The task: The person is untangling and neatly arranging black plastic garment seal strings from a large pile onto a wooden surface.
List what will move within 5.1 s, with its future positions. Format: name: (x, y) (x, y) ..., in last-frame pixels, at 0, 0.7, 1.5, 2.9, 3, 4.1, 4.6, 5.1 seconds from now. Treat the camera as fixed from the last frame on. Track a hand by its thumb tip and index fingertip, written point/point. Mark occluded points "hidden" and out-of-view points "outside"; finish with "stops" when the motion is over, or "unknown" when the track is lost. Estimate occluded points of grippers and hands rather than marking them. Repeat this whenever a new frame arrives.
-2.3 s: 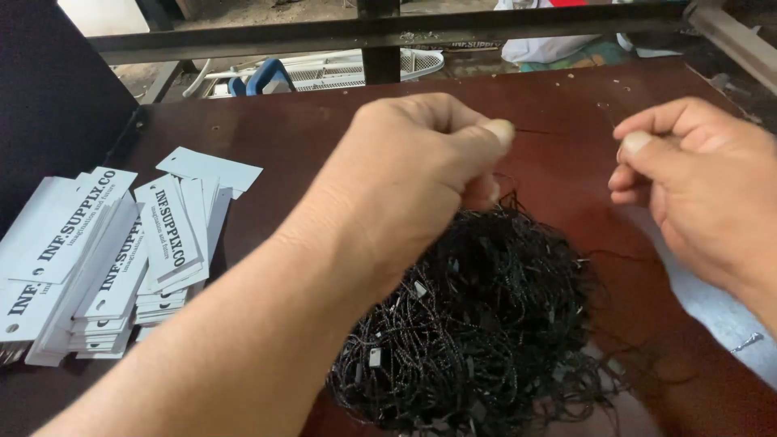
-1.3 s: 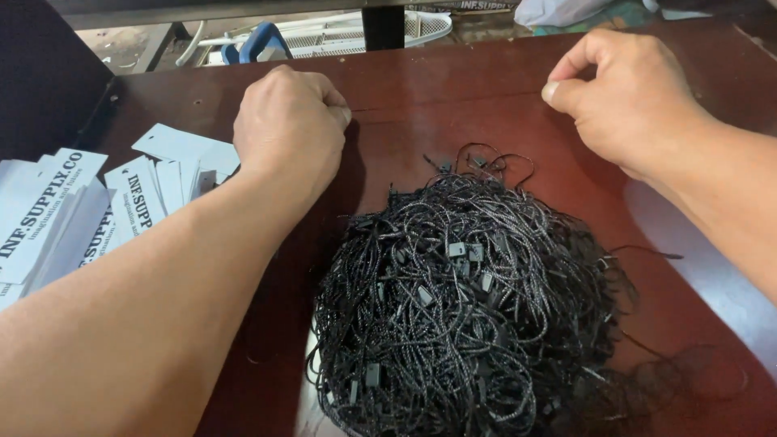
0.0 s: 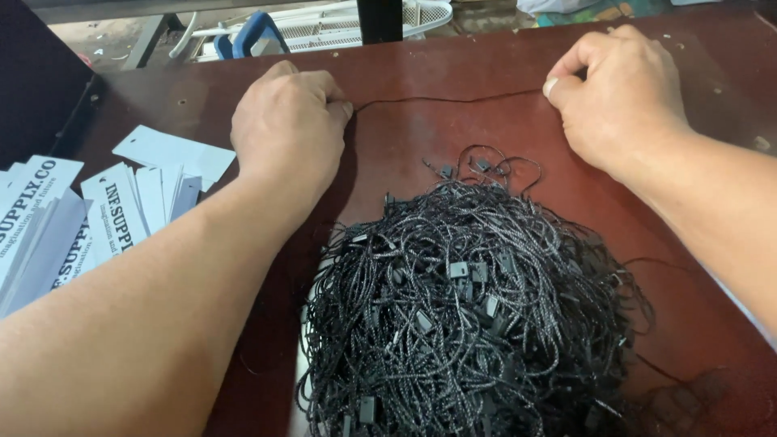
black seal string: (449, 100) (444, 86) (440, 69) stops
black seal string: hidden hidden hidden (619, 250) (614, 249) (584, 152) (682, 46) (475, 115)
left hand: (340, 104)/(343, 109) (327, 91)/(322, 90) (308, 87)/(316, 91) (400, 219)/(403, 224) (425, 223)/(415, 215) (544, 211)/(470, 97) (587, 121)/(561, 130) (329, 119)/(350, 132)
right hand: (563, 80)/(552, 87) (559, 70)/(541, 78) (562, 64)/(544, 80) (664, 236)/(647, 228) (656, 239)/(633, 225) (626, 92)/(596, 64) outside (601, 119)/(601, 105)

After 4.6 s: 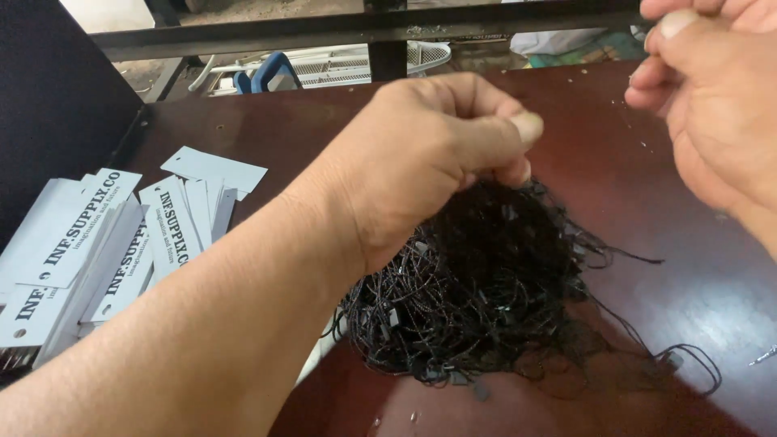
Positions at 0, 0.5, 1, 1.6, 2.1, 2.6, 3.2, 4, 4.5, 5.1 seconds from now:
black seal string: (589, 85) (466, 135) (448, 142) (444, 129) (442, 124) (442, 112) stops
left hand: (537, 132)/(522, 139) (350, 139)/(366, 149) (347, 145)/(354, 148) (349, 123)/(345, 128) (344, 116)/(343, 112) (384, 129)/(363, 119) (391, 125)/(361, 85) (415, 196)/(407, 189) (429, 213)/(410, 194) (428, 210)/(409, 198)
right hand: (668, 28)/(654, 12) (572, 141)/(571, 130) (543, 134)/(534, 138) (525, 106)/(532, 113) (549, 108)/(535, 104) (534, 122)/(518, 113) (535, 125)/(516, 103) (633, 329)/(594, 296) (642, 323)/(621, 299) (632, 355)/(623, 342)

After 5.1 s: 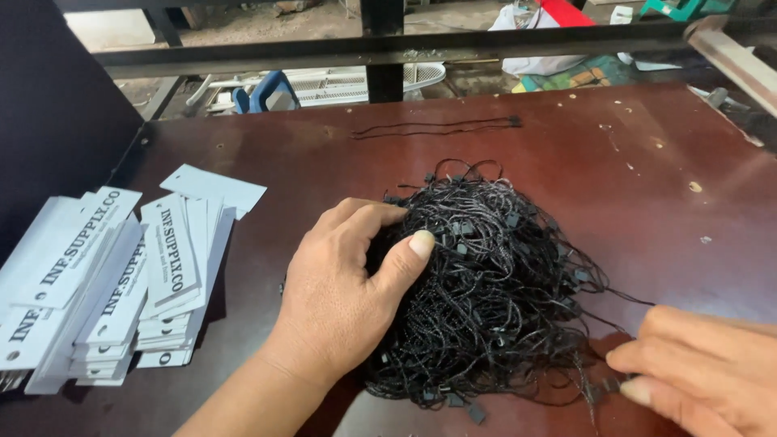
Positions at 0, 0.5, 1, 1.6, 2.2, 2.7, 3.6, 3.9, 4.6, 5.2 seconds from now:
black seal string: (601, 364) (597, 334) (590, 331) (584, 236) (556, 182) (475, 175) (457, 153) (447, 158) (447, 143) (446, 139)
left hand: (425, 236)/(406, 221) (451, 228)/(430, 196) (487, 266)/(468, 216) (549, 241)/(484, 142) (497, 132)/(511, 137) (392, 148)/(379, 181) (354, 154)/(372, 170) (349, 165)/(364, 169) (379, 140)/(362, 187) (412, 141)/(373, 128)
right hand: (625, 380)/(615, 367) (623, 332)/(618, 331) (618, 326)/(629, 337) (619, 190)/(603, 191) (546, 134)/(542, 132) (562, 191)/(551, 184) (552, 154)/(531, 148) (532, 155)/(520, 151) (527, 152)/(515, 140) (503, 143)/(506, 127)

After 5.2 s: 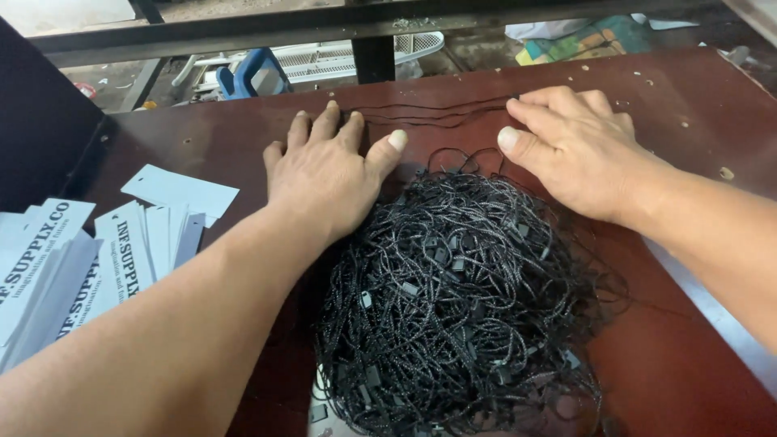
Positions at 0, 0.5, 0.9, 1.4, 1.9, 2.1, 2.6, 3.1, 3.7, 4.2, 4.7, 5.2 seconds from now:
black seal string: hidden hidden hidden (541, 200) (560, 213) (548, 209) (549, 114) (457, 161) (444, 150) (440, 157) (440, 130) (434, 115)
tangled pile of black seal strings: (456, 303) (456, 303) (456, 303) (474, 344) (474, 365) stops
left hand: (398, 129)/(356, 113) (334, 94)/(325, 86) (413, 151)/(401, 137) (511, 285)/(479, 267) (538, 208)/(496, 187) (501, 171)/(477, 155) (508, 118)/(526, 128) (326, 165)/(347, 177) (339, 149)/(343, 150) (390, 180)/(373, 174) (395, 158)/(357, 143) (404, 149)/(361, 129)
right hand: (506, 127)/(509, 105) (564, 151)/(539, 125) (566, 242)/(540, 216) (586, 212)/(578, 204) (597, 211)/(582, 193) (577, 182)/(564, 172) (591, 86)/(571, 80) (573, 148)/(563, 150) (550, 124)/(541, 139) (559, 168)/(532, 154) (513, 143)/(515, 121) (498, 133)/(507, 106)

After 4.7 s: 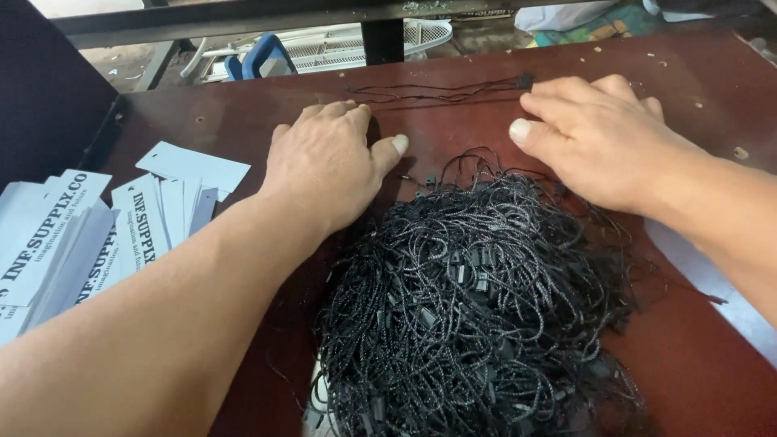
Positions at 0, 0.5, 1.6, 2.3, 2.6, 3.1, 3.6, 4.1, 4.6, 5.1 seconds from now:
black seal string: (447, 104) (442, 90) (431, 89) stops
black seal string: hidden hidden (577, 205) (587, 163) (607, 139) (495, 135) (460, 134) (444, 125) (441, 124) (437, 124)
left hand: (402, 134)/(364, 122) (411, 127)/(368, 109) (475, 191)/(460, 163) (585, 201)/(555, 220) (584, 197)/(569, 220) (359, 147)/(391, 163) (340, 141)/(362, 145) (347, 121)/(342, 130) (382, 146)/(360, 167) (392, 152)/(359, 140)
right hand: (519, 118)/(522, 100) (505, 109)/(514, 86) (597, 172)/(584, 170) (578, 117)/(589, 102) (623, 68)/(637, 54) (610, 113)/(607, 112) (561, 115)/(557, 116) (543, 104)/(536, 118) (541, 144)/(527, 123) (518, 136)/(516, 107)

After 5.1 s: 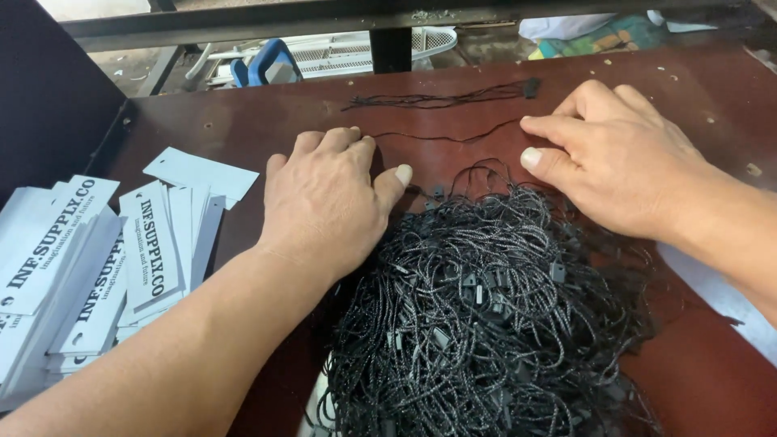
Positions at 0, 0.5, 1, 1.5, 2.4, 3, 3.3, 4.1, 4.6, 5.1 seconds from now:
black seal string: (449, 138) (451, 117) (447, 107) stops
black seal string: hidden hidden hidden hidden (550, 211) (583, 191) (600, 152) (465, 157) (455, 138) (454, 141)
left hand: (402, 165)/(368, 152) (400, 150)/(366, 133) (394, 132)/(371, 120) (377, 132)/(368, 116) (357, 105)/(348, 83) (620, 236)/(578, 152) (587, 183)/(573, 238) (348, 154)/(361, 163) (352, 139)/(349, 150) (419, 168)/(365, 129)
right hand: (529, 152)/(527, 121) (533, 142)/(538, 108) (522, 126)/(530, 95) (596, 105)/(597, 82) (570, 206)/(576, 217) (605, 151)/(624, 125) (640, 104)/(662, 103) (563, 147)/(566, 154) (556, 120)/(553, 132) (561, 147)/(542, 128)

